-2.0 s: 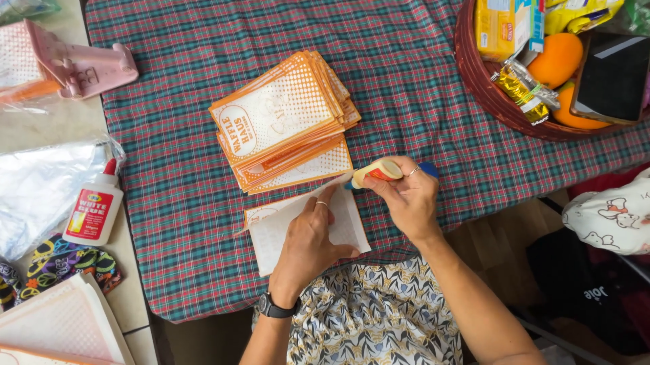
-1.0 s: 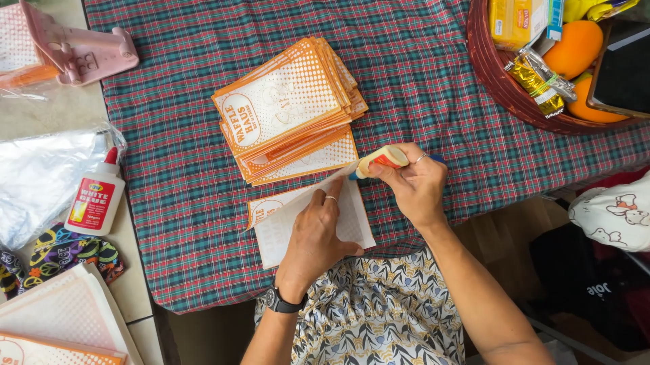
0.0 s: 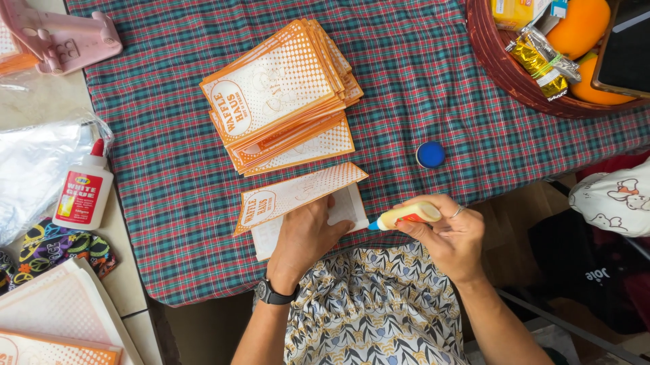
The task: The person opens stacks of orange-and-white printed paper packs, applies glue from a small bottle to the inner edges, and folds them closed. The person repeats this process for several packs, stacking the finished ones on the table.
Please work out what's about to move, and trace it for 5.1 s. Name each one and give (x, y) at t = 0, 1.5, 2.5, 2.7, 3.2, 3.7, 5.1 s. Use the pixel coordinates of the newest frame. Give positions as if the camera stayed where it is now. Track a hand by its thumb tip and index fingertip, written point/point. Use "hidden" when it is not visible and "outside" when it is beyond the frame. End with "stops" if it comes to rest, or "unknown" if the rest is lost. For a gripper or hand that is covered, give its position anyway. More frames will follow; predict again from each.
small glue bottle with blue nozzle: (407, 215) (292, 252) (403, 171) stops
orange-and-white printed paper pack: (304, 205) (300, 198) (302, 206) (302, 205) (302, 205) (297, 210) (170, 219)
orange-and-white printed paper pack: (267, 84) (267, 84) (267, 84) (267, 84) (267, 84) (267, 84) (309, 200)
left hand: (349, 226)/(330, 205) (324, 180)/(334, 200) (277, 258)/(284, 239) (278, 258)/(283, 239) (292, 260)/(286, 242) (338, 200)/(326, 182) (218, 235)/(171, 210)
right hand: (397, 221)/(404, 205) (288, 260)/(289, 242) (361, 233)/(358, 227) (360, 231)/(357, 225) (358, 219)/(347, 202) (362, 227)/(338, 172) (337, 233)/(329, 208)

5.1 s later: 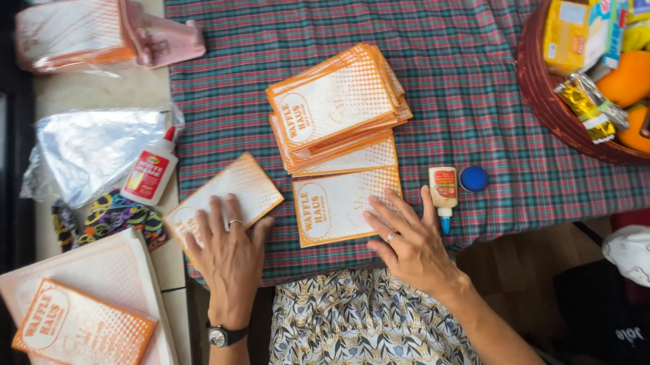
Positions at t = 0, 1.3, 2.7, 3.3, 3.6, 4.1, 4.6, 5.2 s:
small glue bottle with blue nozzle: (444, 193) (473, 196) (438, 196) (438, 183) (438, 183) (438, 183) (438, 183) (421, 176)
orange-and-white printed paper pack: (347, 206) (354, 209) (336, 211) (336, 209) (334, 208) (337, 206) (338, 209) (337, 204)
left hand: (261, 227)/(223, 197) (362, 232)/(354, 235) (373, 222)/(360, 186) (376, 219)/(363, 181) (387, 227)/(364, 181) (386, 249)/(364, 179) (386, 250)/(365, 179) (380, 232)/(361, 179)
right hand: (370, 240)/(366, 215) (470, 201)/(480, 186) (436, 200)/(448, 187) (398, 227)/(396, 221) (398, 241)/(395, 245) (401, 242)/(397, 230) (411, 228)/(415, 211) (416, 183)/(422, 168)

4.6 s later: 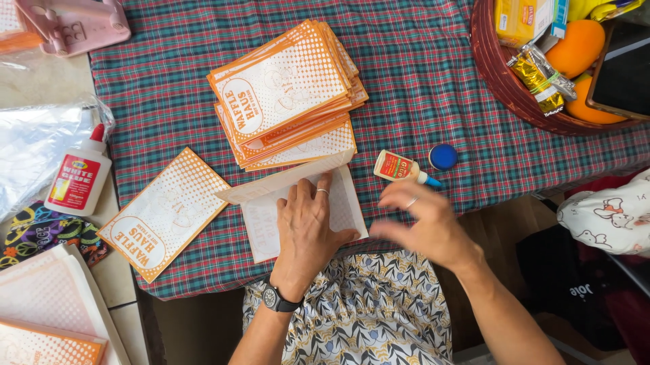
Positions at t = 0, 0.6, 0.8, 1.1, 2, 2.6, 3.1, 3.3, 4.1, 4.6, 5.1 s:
small glue bottle with blue nozzle: (401, 168) (383, 163) (376, 162) (378, 164) (408, 212) (374, 223) (284, 255) (331, 224) (417, 168) stops
orange-and-white printed paper pack: (300, 204) (298, 199) (297, 198) (296, 200) (298, 202) (294, 197) (286, 186) (286, 186) (302, 211) stops
left hand: (354, 241)/(327, 169) (347, 224)/(323, 169) (349, 231)/(324, 168) (348, 235)/(323, 167) (348, 244)/(322, 168) (315, 240)/(325, 176) (306, 196)/(321, 183) (310, 199)/(321, 186) (277, 274)/(270, 265) (275, 268)/(277, 251) (282, 268)/(278, 252)
right hand: (377, 218)/(379, 199) (378, 171)/(384, 155) (370, 165)/(377, 155) (373, 166)/(380, 158) (402, 219)/(406, 206) (371, 227)/(375, 216) (282, 261)/(280, 247) (342, 223)/(350, 206) (376, 203)/(369, 196) (356, 237)/(354, 229) (355, 233)/(355, 229)

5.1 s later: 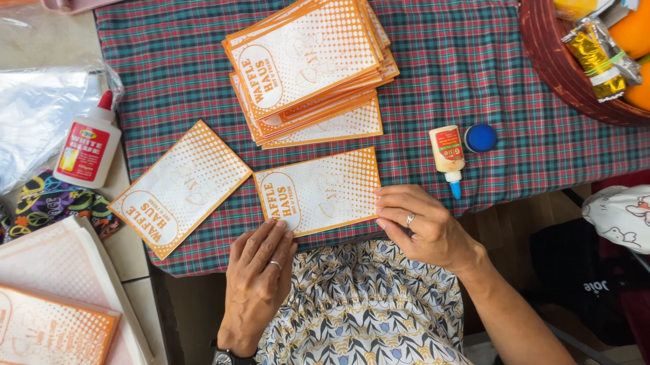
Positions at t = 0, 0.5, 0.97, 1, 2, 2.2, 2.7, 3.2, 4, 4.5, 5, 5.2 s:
small glue bottle with blue nozzle: (448, 153) (448, 153) (448, 153) (448, 153) (448, 153) (448, 153) (449, 148) (450, 150) (483, 148) (432, 165) (426, 162) (421, 155)
orange-and-white printed paper pack: (318, 192) (320, 192) (322, 194) (322, 195) (287, 225) (160, 181) (171, 186) stops
orange-and-white printed paper pack: (303, 54) (303, 54) (303, 54) (303, 54) (317, 87) (340, 174) (340, 187) (342, 187) (343, 181) (334, 186) (331, 181) (331, 180)
left hand: (297, 249)/(294, 232) (297, 247)/(291, 231) (372, 191)/(345, 147) (353, 185)/(341, 150) (270, 247)/(291, 204) (183, 213)/(168, 177) (338, 214)/(336, 191) (378, 222)/(363, 196) (353, 186)/(352, 185) (363, 191)/(353, 169) (379, 204)/(351, 151) (385, 214)/(352, 152)
right hand: (376, 217)/(376, 213) (378, 217)/(364, 153) (378, 218)/(363, 151) (377, 219)/(364, 151) (346, 103)/(328, 97) (360, 192)/(350, 182) (441, 157)/(443, 141) (436, 159)/(452, 137) (480, 153)/(495, 133) (416, 169)/(430, 158) (415, 165)/(426, 158) (415, 159)/(425, 150)

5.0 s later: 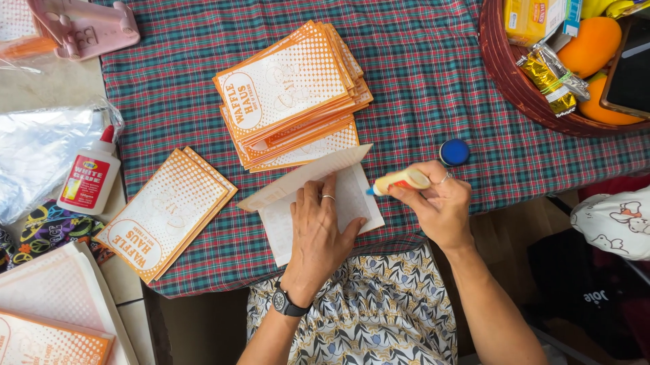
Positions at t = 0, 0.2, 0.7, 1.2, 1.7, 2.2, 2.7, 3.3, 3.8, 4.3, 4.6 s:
small glue bottle with blue nozzle: (400, 181) (397, 175) (425, 215) (396, 224) (298, 260) (413, 166) stops
orange-and-white printed paper pack: (315, 203) (314, 202) (314, 199) (314, 196) (308, 187) (319, 212) (322, 210) (319, 206) stops
left hand: (361, 223)/(332, 174) (367, 232)/(333, 175) (373, 242)/(333, 175) (349, 217)/(333, 177) (326, 187)/(336, 189) (363, 249)/(370, 243) (303, 267)/(312, 250) (307, 258)/(307, 238) (292, 257)/(301, 239) (290, 255)/(297, 235) (285, 255)/(291, 235)
right hand: (390, 185)/(400, 178) (391, 179)/(399, 171) (415, 220)/(422, 209) (387, 230)/(394, 218) (305, 263)/(307, 252) (411, 166)/(416, 136) (408, 183)/(418, 158) (378, 228)/(369, 216) (373, 231)/(369, 219) stops

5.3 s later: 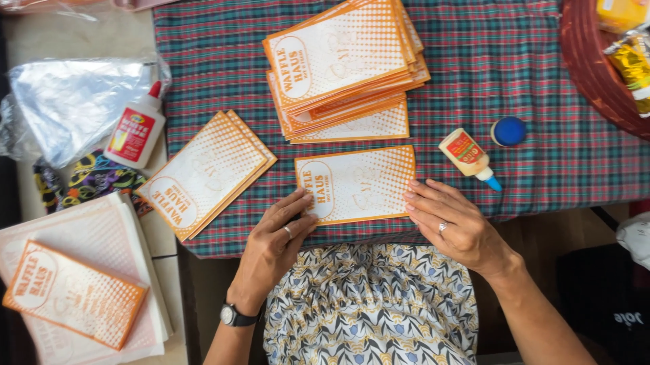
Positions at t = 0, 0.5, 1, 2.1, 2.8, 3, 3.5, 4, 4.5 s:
orange-and-white printed paper pack: (356, 185) (355, 183) (354, 185) (349, 187) (345, 187) (348, 191) (196, 176) (202, 180) (202, 180)
orange-and-white printed paper pack: (335, 51) (335, 51) (335, 51) (335, 51) (335, 51) (335, 51) (347, 146) (335, 191) (336, 191)
left hand: (313, 222)/(321, 217) (313, 228)/(318, 218) (331, 212)/(326, 215) (274, 199)/(279, 158) (384, 232)/(309, 162) (382, 258)/(356, 183) (199, 215)/(195, 172) (357, 225)/(349, 208) (333, 215)/(346, 202)
right hand: (408, 216)/(404, 211) (412, 211)/(409, 201) (412, 211)/(402, 161) (404, 212)/(397, 151) (406, 210)/(401, 153) (384, 131)/(379, 100) (389, 175)/(366, 173) (424, 200)/(406, 177) (457, 171)/(450, 166)

